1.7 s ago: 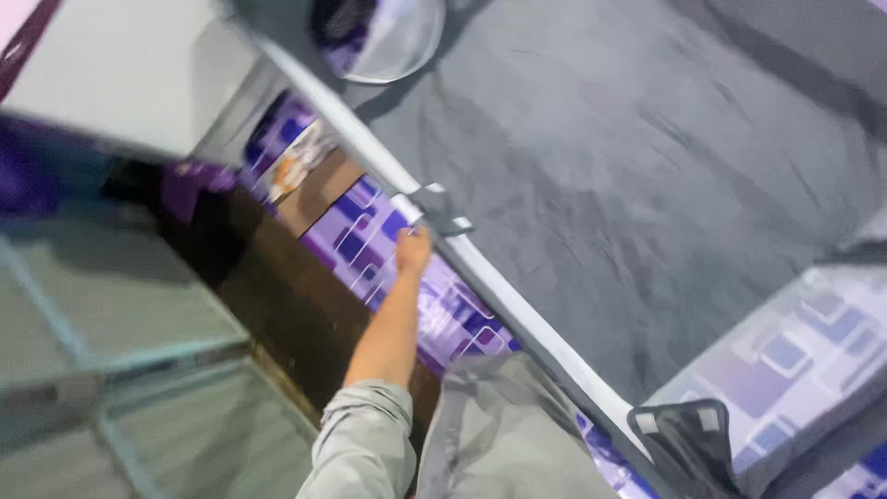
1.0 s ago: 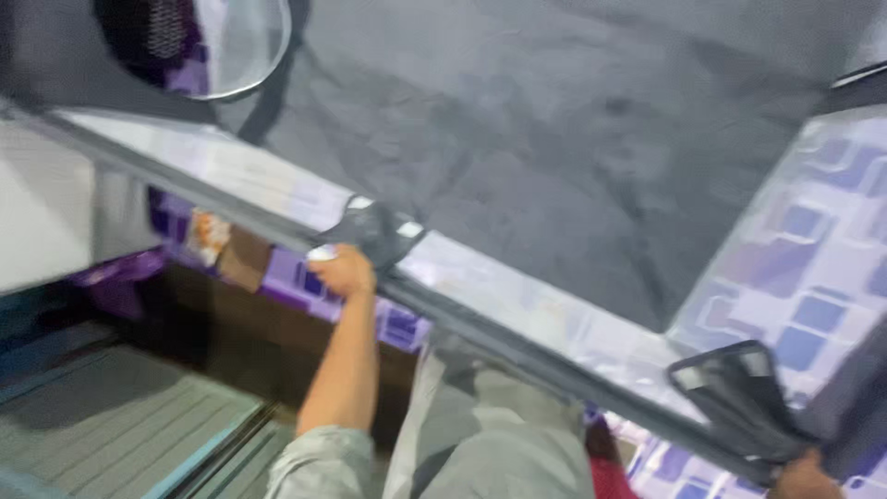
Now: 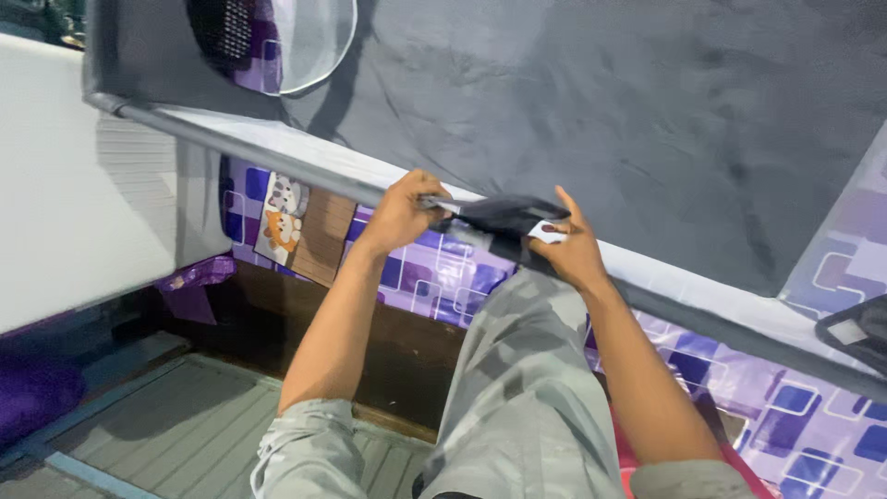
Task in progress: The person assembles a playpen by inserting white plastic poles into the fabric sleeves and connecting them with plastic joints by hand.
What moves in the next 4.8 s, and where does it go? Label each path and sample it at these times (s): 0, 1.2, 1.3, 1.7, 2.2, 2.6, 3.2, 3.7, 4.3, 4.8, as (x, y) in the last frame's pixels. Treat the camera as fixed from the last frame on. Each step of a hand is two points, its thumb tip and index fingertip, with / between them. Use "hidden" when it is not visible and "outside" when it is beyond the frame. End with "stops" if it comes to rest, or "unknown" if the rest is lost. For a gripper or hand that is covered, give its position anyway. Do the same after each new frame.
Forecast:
gray fabric playpen: (527, 125) (485, 113) (498, 118) (559, 96) (570, 101) (575, 86) (567, 85) (579, 85) (623, 108) (604, 126)
left hand: (450, 215)/(450, 198) (430, 269)/(428, 264) (436, 269)/(435, 261) (462, 259)/(464, 255) (472, 233)/(472, 226) (459, 246)/(456, 244) (458, 242)/(454, 236) (464, 226)/(466, 223) (521, 257)/(522, 250) (533, 243)/(533, 235)
right hand: (527, 242)/(557, 195) (489, 290)/(513, 280) (489, 284)/(521, 276) (421, 204)/(444, 196) (435, 198)/(468, 217) (441, 207)/(476, 217) (436, 251)/(443, 223) (450, 243)/(455, 228) (512, 278)/(517, 248) (508, 274)/(507, 245)

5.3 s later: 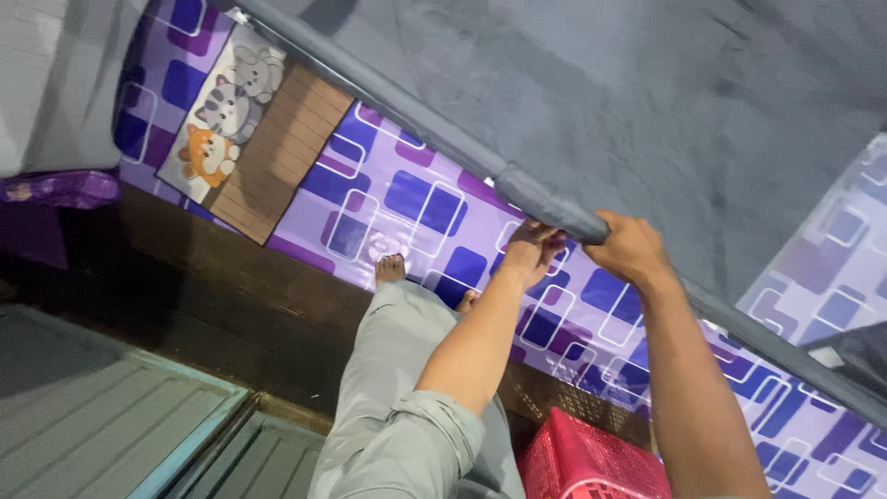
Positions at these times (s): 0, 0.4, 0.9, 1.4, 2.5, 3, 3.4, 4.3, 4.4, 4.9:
gray fabric playpen: (610, 104) (607, 100) (589, 87) (594, 75) (779, 33) (779, 33) (788, 19) outside outside (876, 130)
left hand: (557, 223)/(557, 220) (546, 217)/(546, 214) (538, 225)/(544, 223) (526, 175)/(526, 169) (607, 271)/(632, 219) (845, 370)/(809, 336) (806, 327)/(792, 296) outside outside outside
right hand: (589, 246)/(588, 221) (589, 252)/(577, 221) (592, 247)/(586, 235) (570, 209)/(571, 207) (665, 413)/(694, 406) (788, 471)/(791, 464) outside outside outside outside

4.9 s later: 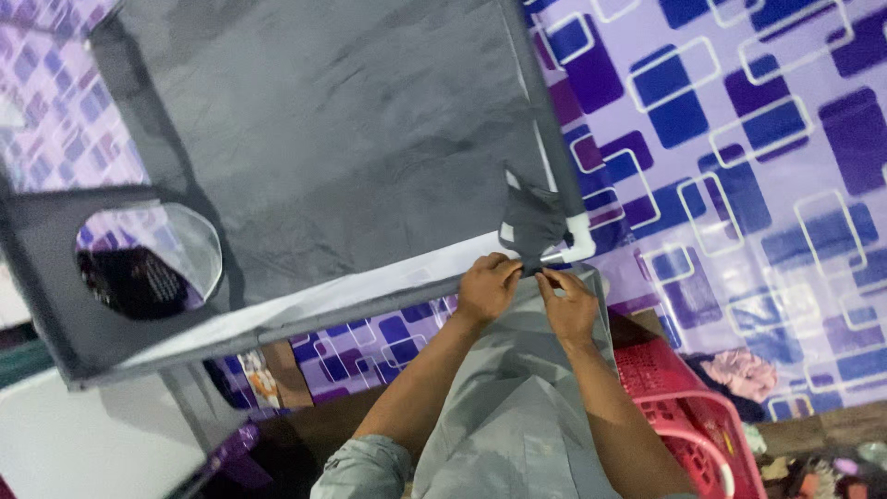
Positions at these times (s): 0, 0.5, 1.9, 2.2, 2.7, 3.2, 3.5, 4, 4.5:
gray fabric playpen: (319, 152) (349, 196) (324, 178) (328, 174) (311, 169) (330, 131) (321, 135) (310, 130) (333, 128)
left hand: (517, 273)/(519, 263) (523, 283)/(519, 273) (513, 275)/(508, 272) (518, 273)/(513, 265) (540, 270)/(539, 249) (519, 202)/(510, 181) (501, 190)/(501, 190) (548, 259)/(532, 260) (603, 294)/(596, 277)
right hand: (538, 276)/(545, 267) (544, 267)/(549, 270) (548, 267)/(557, 266) (552, 266)/(557, 260) (555, 271)/(553, 258) (551, 257)/(553, 262) (552, 260)/(560, 263) (553, 264)/(578, 258) (622, 264)/(610, 252)

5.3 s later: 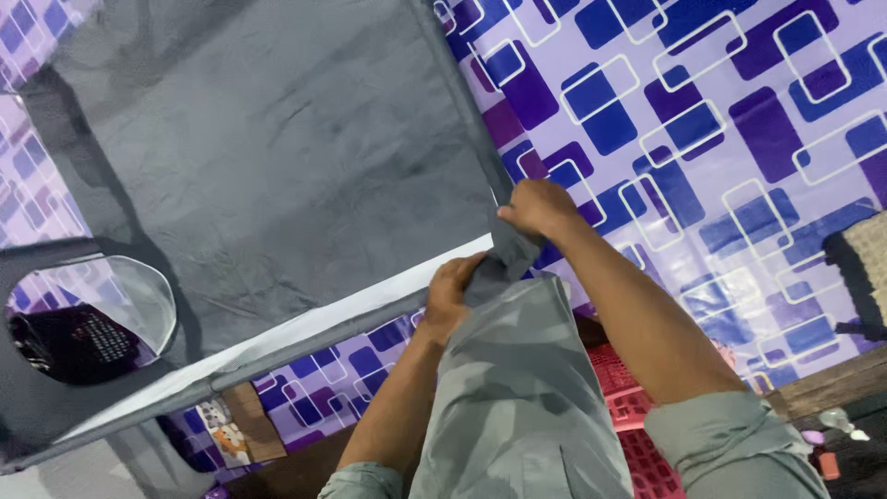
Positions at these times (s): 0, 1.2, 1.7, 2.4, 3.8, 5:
gray fabric playpen: (263, 159) (273, 146) (247, 183) (325, 173) (427, 203) (402, 183)
left hand: (489, 297)/(484, 254) (495, 283)/(492, 296) (491, 290)/(490, 306) (517, 290)/(506, 292) (545, 266)/(545, 259) (526, 211)/(524, 205)
right hand: (500, 208)/(520, 207) (563, 238)/(570, 227) (532, 230)/(547, 228) (561, 237)/(543, 226) (515, 200)/(484, 214) (513, 192)/(498, 201)

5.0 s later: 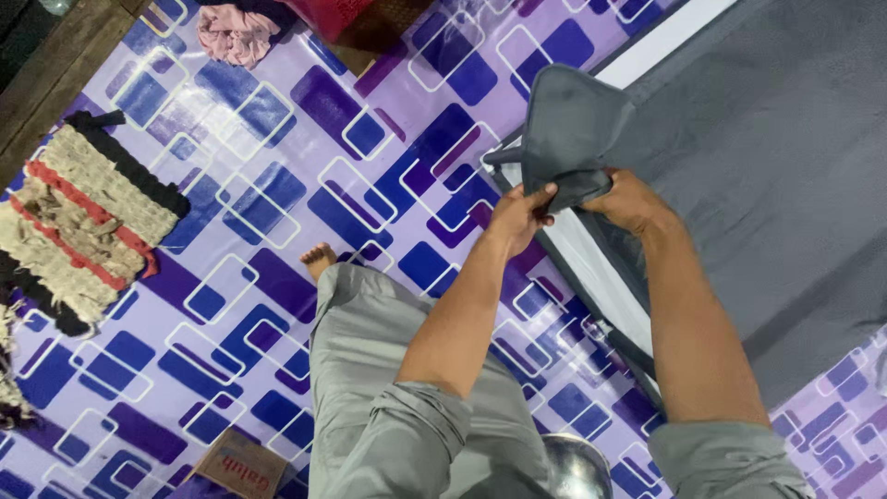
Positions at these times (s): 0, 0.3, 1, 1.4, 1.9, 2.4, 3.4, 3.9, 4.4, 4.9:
gray fabric playpen: (748, 194) (757, 196) (775, 180) (817, 135) (825, 119) (851, 123) (856, 136) outside outside (863, 296)
left hand: (551, 185)/(551, 189) (559, 189)/(557, 194) (557, 191)/(537, 199) (566, 100)/(560, 106) (583, 114)/(573, 122) (579, 118)/(575, 127) (570, 114)/(561, 122) (597, 101)/(573, 114) (658, 125)/(665, 63) (561, 181)/(574, 170)
right hand: (578, 204)/(584, 188) (584, 208)/(582, 189) (571, 202)/(582, 194) (569, 199)/(581, 184) (592, 161)/(578, 161) (589, 151)/(572, 152) (580, 139)/(565, 137) (579, 162)/(580, 153) (600, 221)/(624, 192) (598, 237)/(627, 221)

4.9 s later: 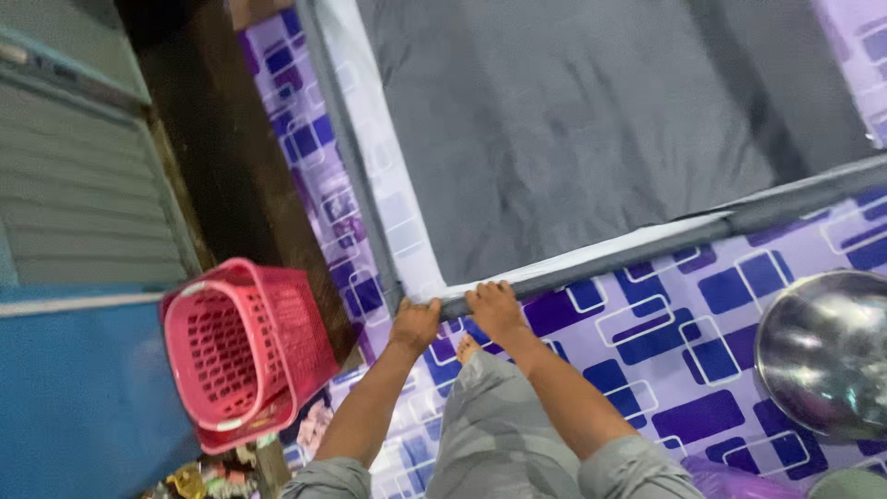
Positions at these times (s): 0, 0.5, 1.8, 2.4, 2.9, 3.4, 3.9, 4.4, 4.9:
gray fabric playpen: (596, 118) (612, 71) outside outside outside outside outside outside outside
left hand: (435, 318)/(434, 304) (519, 302)/(490, 280) outside outside outside outside outside outside outside
right hand: (472, 318)/(469, 293) (740, 409)/(755, 381) outside outside outside outside outside outside outside

